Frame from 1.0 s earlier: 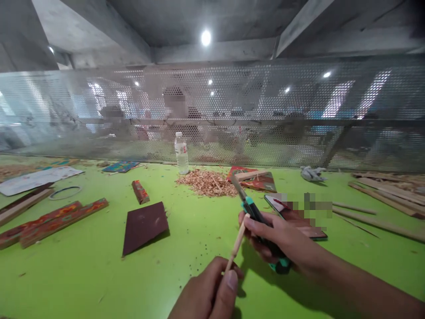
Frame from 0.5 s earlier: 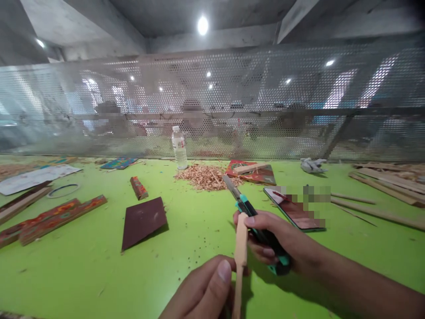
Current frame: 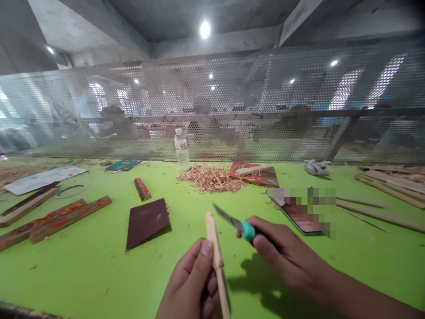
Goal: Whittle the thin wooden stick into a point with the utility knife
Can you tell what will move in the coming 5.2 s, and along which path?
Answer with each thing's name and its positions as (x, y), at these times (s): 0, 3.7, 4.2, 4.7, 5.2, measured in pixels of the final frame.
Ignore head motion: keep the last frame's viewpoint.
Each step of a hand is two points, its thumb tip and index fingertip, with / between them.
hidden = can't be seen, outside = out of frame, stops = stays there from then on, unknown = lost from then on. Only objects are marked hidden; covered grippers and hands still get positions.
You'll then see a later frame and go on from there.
thin carved wooden stick: (218, 264) hidden (217, 264) (213, 261) (210, 256)
black and teal utility knife: (259, 237) (265, 259) (256, 279) (254, 278) (258, 271)
right hand: (241, 240)/(250, 251) (253, 275)/(256, 268) (241, 302)/(252, 290) (233, 296)/(246, 286) (241, 286)/(242, 265)

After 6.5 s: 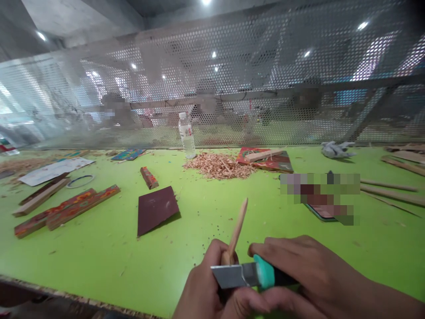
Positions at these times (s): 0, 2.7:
left hand: (270, 292)/(234, 282) (259, 273)/(234, 281)
right hand: (262, 301)/(257, 277) (264, 291)/(251, 265)

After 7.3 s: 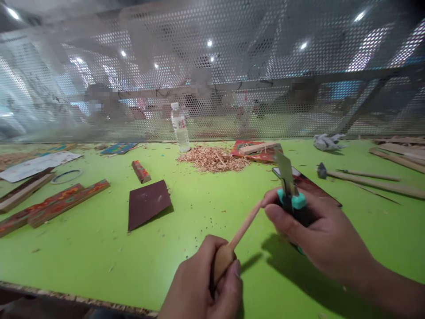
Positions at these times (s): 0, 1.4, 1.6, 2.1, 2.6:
thin carved wooden stick: (232, 246) (220, 241) (221, 242) (220, 245) (221, 245)
black and teal utility knife: (296, 206) (264, 259) (264, 257) (267, 265) (267, 260)
left hand: (242, 265)/(234, 267) (236, 257)/(222, 274) (233, 256)/(228, 272) (262, 281)/(224, 280) (245, 263)/(222, 279)
right hand: (263, 206)/(262, 213) (249, 271)/(247, 253) (252, 269)/(243, 244) (254, 280)/(250, 266) (254, 274)/(245, 253)

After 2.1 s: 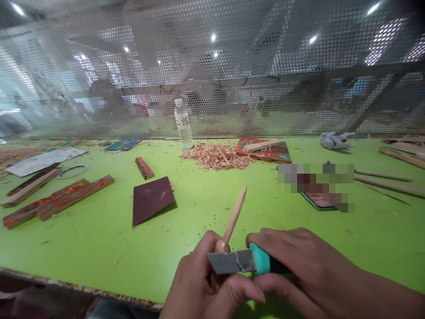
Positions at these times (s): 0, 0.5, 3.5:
thin carved wooden stick: (224, 242) (225, 242) (220, 232)
black and teal utility knife: (272, 262) (272, 258) (289, 223)
left hand: (267, 278)/(228, 275) (250, 260)/(226, 275) (220, 228)/(230, 243)
right hand: (259, 276)/(254, 263) (260, 271)/(250, 250) (284, 217)/(270, 237)

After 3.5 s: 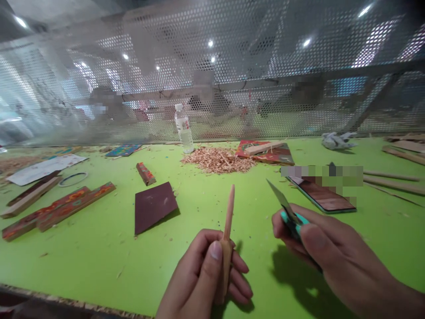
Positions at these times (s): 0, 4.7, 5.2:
right hand: (293, 225)/(278, 245) (259, 304)/(254, 276) (262, 305)/(252, 267)

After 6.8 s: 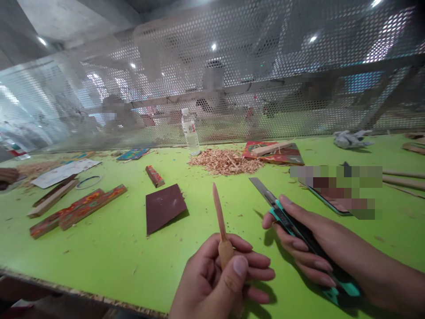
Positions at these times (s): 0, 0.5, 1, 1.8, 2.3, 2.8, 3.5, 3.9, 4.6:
thin carved wooden stick: (224, 243) (224, 240) (229, 243) (228, 244) (230, 249) (228, 240) (217, 237) (217, 238) (213, 237)
left hand: (252, 250)/(250, 252) (244, 247)/(248, 251) (256, 256)/(249, 263) (262, 263)/(248, 264) (270, 266)/(244, 268) (235, 234)/(250, 253) (219, 233)/(231, 257) (211, 230)/(230, 256) (208, 225)/(226, 235)
right hand: (269, 198)/(263, 221) (268, 197)/(265, 224) (267, 200)/(265, 227) (266, 201)/(261, 226) (265, 200)/(259, 226) (265, 202)/(261, 227) stops

